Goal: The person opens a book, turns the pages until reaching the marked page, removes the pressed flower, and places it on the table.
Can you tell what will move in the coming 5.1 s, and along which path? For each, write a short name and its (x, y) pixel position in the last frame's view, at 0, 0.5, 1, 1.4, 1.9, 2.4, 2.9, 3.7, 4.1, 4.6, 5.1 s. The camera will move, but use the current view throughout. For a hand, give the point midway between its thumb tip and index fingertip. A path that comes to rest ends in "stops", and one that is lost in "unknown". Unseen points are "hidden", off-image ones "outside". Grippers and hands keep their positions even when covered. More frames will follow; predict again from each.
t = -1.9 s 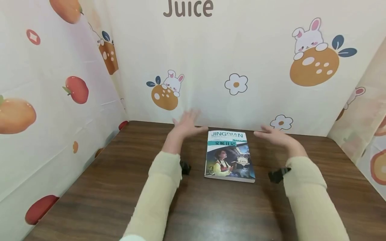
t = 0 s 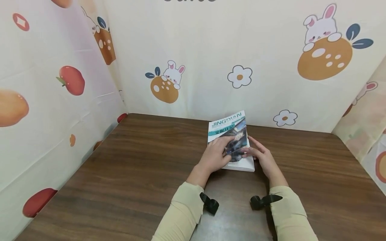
paperback book with teal and white cover: (230, 143) (224, 144) (215, 142) (213, 142) stops
left hand: (233, 146) (198, 127) (178, 133) (177, 144) (174, 148) (176, 149) (184, 145) (224, 158) (226, 162) (227, 161) (225, 155)
right hand: (251, 142) (247, 145) (244, 151) stops

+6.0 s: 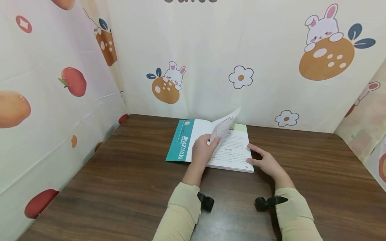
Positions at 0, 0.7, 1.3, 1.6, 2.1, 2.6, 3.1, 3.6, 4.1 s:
left hand: (219, 138) (197, 127) (180, 129) (175, 134) (171, 143) (170, 148) (170, 149) (174, 149) (209, 149)

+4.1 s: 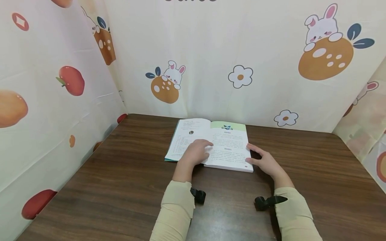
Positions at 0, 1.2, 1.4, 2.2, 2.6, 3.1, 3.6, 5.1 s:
left hand: (209, 149) (220, 156) (221, 157) (224, 152) (234, 161) (232, 159) (233, 156) (220, 139)

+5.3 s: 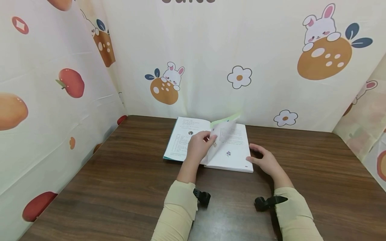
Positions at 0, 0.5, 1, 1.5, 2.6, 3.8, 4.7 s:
left hand: (215, 136) (203, 134) (192, 130) (178, 133) (167, 152) (210, 148) (216, 154)

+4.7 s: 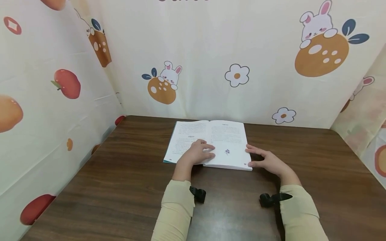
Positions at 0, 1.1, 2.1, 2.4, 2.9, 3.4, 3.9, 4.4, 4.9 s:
left hand: (215, 153) (235, 155) (218, 134) (203, 129) (187, 129) (181, 130) (172, 137) (166, 151) (166, 155)
right hand: (247, 158) (246, 150) stops

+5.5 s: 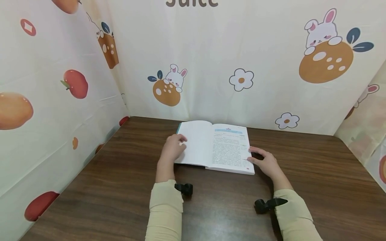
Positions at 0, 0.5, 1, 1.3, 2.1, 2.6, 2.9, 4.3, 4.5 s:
left hand: (186, 145) (209, 149) (209, 150) (211, 152) (213, 147) (224, 152) (237, 163) (234, 147) (226, 140)

